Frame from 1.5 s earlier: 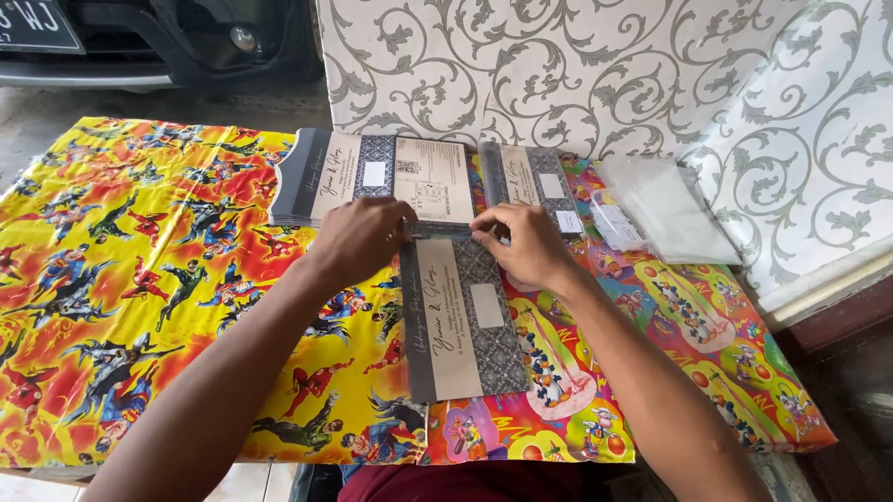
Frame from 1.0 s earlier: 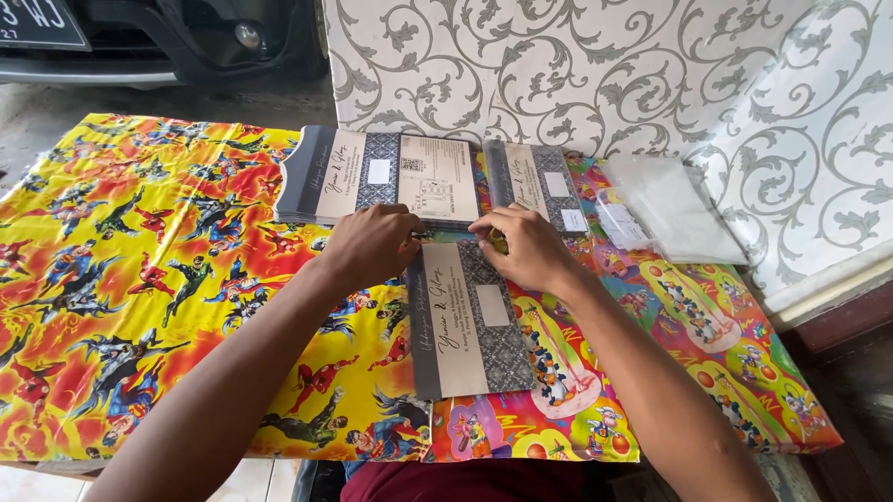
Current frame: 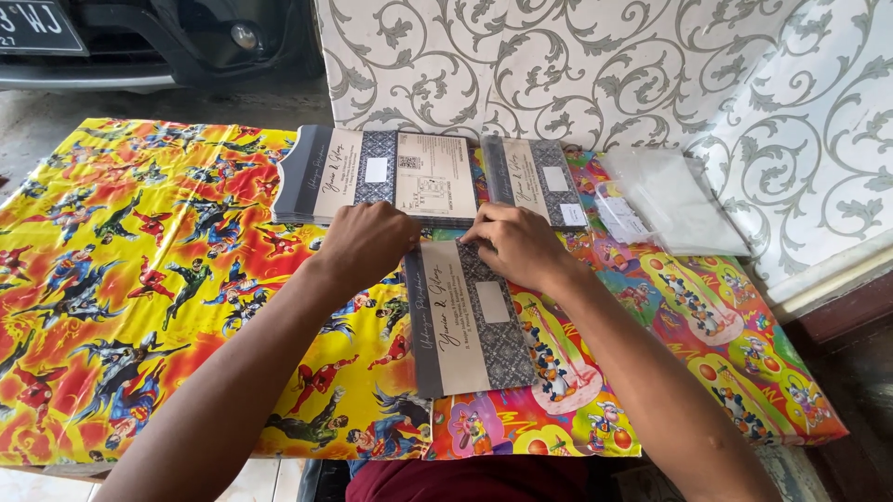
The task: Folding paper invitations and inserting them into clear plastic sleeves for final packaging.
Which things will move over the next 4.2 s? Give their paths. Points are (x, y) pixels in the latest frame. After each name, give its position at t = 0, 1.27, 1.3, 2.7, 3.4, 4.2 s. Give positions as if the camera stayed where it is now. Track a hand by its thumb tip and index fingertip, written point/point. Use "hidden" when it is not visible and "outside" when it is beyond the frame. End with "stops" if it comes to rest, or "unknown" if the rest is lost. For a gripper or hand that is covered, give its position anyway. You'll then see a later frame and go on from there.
folded invitation in clear plastic sleeve: (465, 314) (453, 305) (454, 305) (454, 294) stops
small white label card: hidden hidden hidden (631, 215) (602, 154) (540, 171)
left hand: (409, 241)/(410, 242) (407, 209)/(414, 197) (406, 207)/(413, 193) (429, 242)/(432, 209) (426, 235)/(430, 216) (431, 223)/(435, 214)
right hand: (485, 245)/(471, 245) (501, 203)/(491, 192) (508, 197)/(501, 191) (634, 208)/(638, 208) (608, 140)/(606, 134) (535, 175)/(538, 162)

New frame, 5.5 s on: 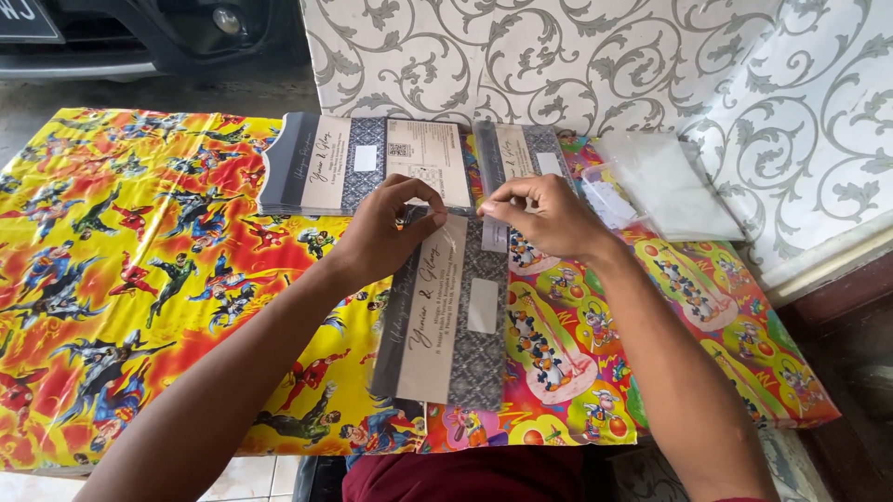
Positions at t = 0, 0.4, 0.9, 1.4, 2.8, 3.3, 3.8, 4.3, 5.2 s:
folded invitation in clear plastic sleeve: (445, 304) (444, 303) (435, 306) (437, 306) (478, 167) (460, 147) (432, 169) (479, 150) (473, 153)
small white label card: (494, 234) (486, 238) (485, 258) (491, 273) (531, 173) (511, 167) (467, 208) (528, 170) (519, 153)
left hand: (439, 221)/(445, 211) (436, 224)/(444, 212) (439, 222)/(445, 215) (440, 219)/(447, 212) (419, 207)/(409, 165) (399, 164)/(396, 136) (384, 150)/(366, 109) (417, 187)/(409, 172) (430, 210)/(428, 187)
right hand: (489, 206)/(479, 217) (476, 214)/(483, 224) (470, 236)/(478, 242) (463, 224)/(485, 246) (578, 120)/(569, 121) (566, 130)/(562, 129) (516, 193)/(512, 183) (579, 125)/(588, 105) (539, 150)/(539, 132)

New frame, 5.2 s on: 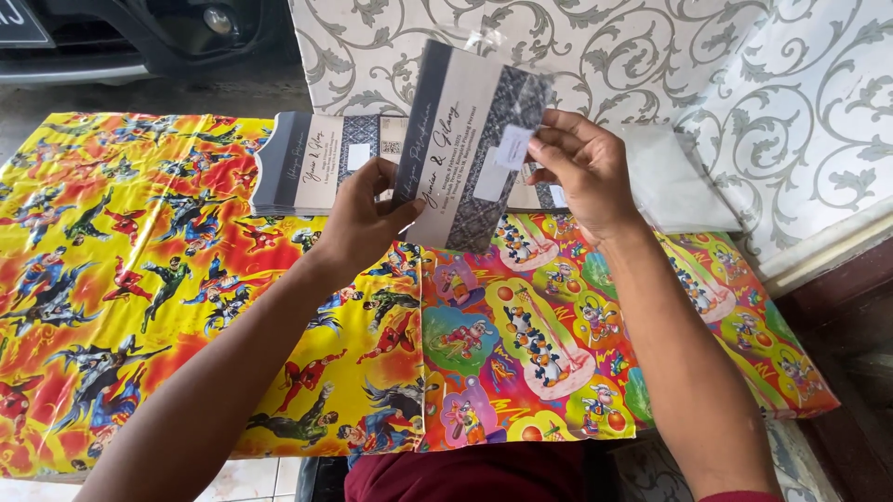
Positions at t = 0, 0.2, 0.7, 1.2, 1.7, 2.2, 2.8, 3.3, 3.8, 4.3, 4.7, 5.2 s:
folded invitation in clear plastic sleeve: (466, 148) (465, 150) (465, 152) (472, 99) (455, 170) (453, 175) (457, 175) (460, 174) (480, 153) (484, 165) (472, 161) (475, 174)
small white label card: (512, 146) (504, 164) (464, 242) (421, 184) (393, 223) (389, 217) (392, 218) (395, 216) (444, 235) (483, 248) (485, 231) (504, 257)
left hand: (423, 206)/(421, 183) (426, 216)/(422, 186) (426, 211)/(420, 179) (400, 167)/(380, 147) (382, 152)/(386, 132) (362, 137)/(357, 111) (367, 142)/(360, 114) (373, 147)/(364, 117) (392, 175)/(385, 142) (423, 223)/(422, 193) (421, 217)/(420, 195) (418, 202)/(413, 173)
right hand: (532, 143)/(532, 125) (526, 148)/(523, 141) (522, 149)/(522, 145) (534, 141)/(539, 126) (524, 171)/(527, 151) (522, 182)/(523, 162) (524, 183)/(525, 165) (527, 184)/(528, 166) (566, 122)/(572, 108) (497, 172)/(508, 156) (502, 190)/(509, 182) (512, 153)/(524, 117)

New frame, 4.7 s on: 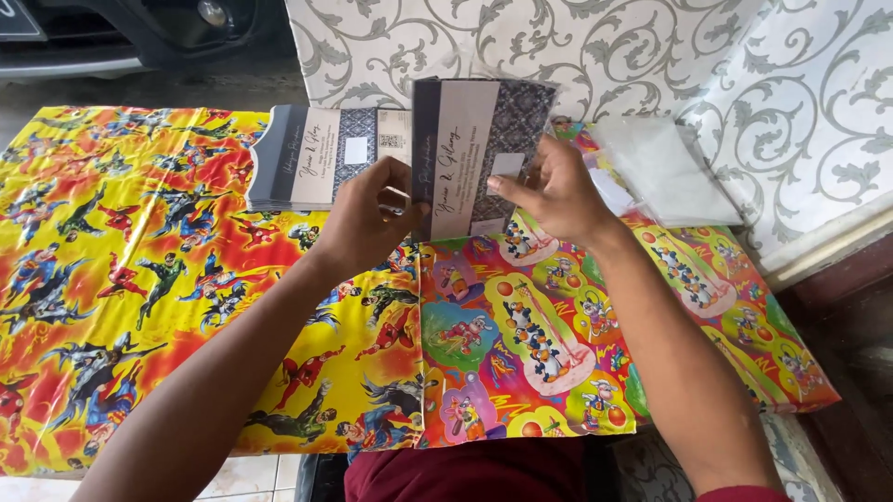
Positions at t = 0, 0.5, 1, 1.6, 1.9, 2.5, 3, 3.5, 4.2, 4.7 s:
folded invitation in clear plastic sleeve: (474, 156) (478, 170) (458, 259) (465, 299) (467, 303) stops
small white label card: (487, 227) (506, 254) (496, 335) (511, 360) (515, 360) stops
left hand: (422, 213)/(421, 191) (420, 198)/(414, 169) (416, 190)/(409, 163) (403, 218)/(404, 215) (405, 228)/(409, 222) (406, 232)/(416, 232) (405, 240)/(418, 237) (406, 248)/(408, 250) (384, 254)/(388, 253) (366, 245)/(404, 255)
right hand: (504, 187)/(512, 178) (515, 149)/(527, 112) (490, 226)/(475, 166) (485, 221)/(479, 216) (485, 222)/(476, 215) (484, 226)/(471, 224) (481, 235)/(474, 232) (474, 231)/(475, 233) (483, 240)/(475, 241) (505, 219)/(495, 222)

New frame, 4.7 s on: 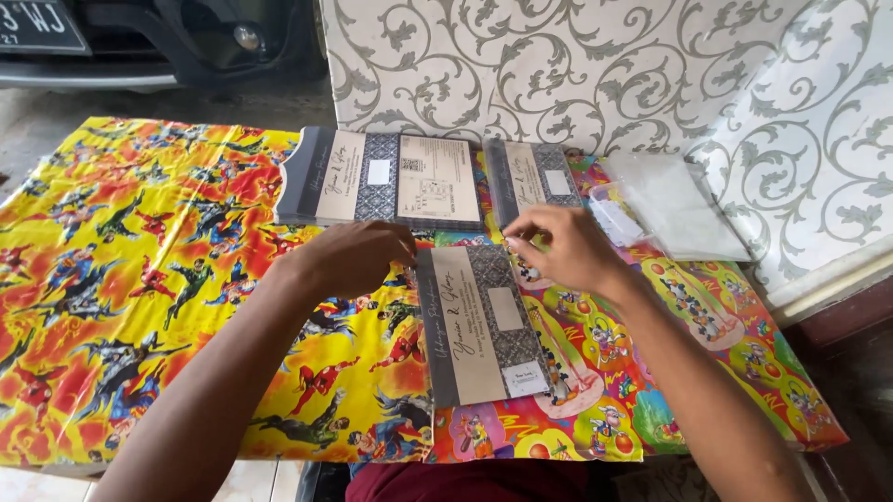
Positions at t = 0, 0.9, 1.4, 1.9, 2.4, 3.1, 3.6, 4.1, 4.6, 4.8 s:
left hand: (381, 259)/(417, 270) (389, 250)/(412, 265) (396, 253)/(411, 267) (400, 255)/(413, 263) stops
right hand: (515, 240)/(506, 242) (414, 257)/(430, 255) (419, 258)/(430, 260) (420, 257)/(430, 259) (419, 258)/(432, 261) (425, 253)/(463, 252) (418, 253)/(460, 257) (421, 253)/(467, 249) (466, 252)/(509, 244) (492, 248)/(534, 241)

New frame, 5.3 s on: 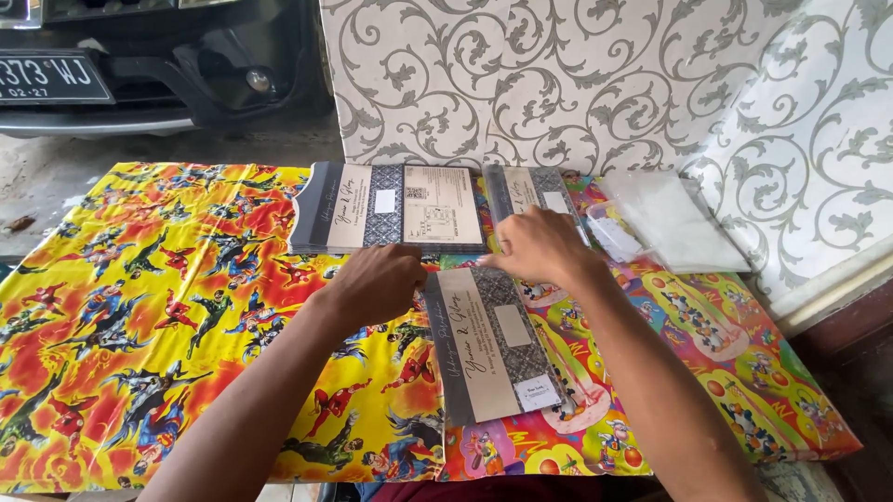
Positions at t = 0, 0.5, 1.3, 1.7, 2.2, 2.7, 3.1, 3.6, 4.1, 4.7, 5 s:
folded invitation in clear plastic sleeve: (487, 340) (497, 350) (495, 447) (444, 454) (516, 413) (501, 335) (500, 341) stops
small white label card: (537, 393) (546, 406) hidden hidden (566, 467) (549, 388) stops
left hand: (412, 285)/(425, 289) (420, 280)/(429, 294) (420, 379)/(417, 390) (401, 408)/(393, 439) (438, 315)/(444, 305) (433, 263)/(430, 259) (432, 273)/(434, 262) (428, 278)/(437, 263) (429, 272)/(439, 260) stops
right hand: (480, 262)/(518, 261) (444, 263)/(483, 281) (444, 384)/(458, 401) (441, 432)/(477, 450) (467, 323)/(486, 328) (449, 245)/(482, 255) (433, 270)/(466, 276) (430, 271)/(462, 278) (436, 266)/(465, 278) (442, 266)/(465, 276) (446, 267)/(467, 277)

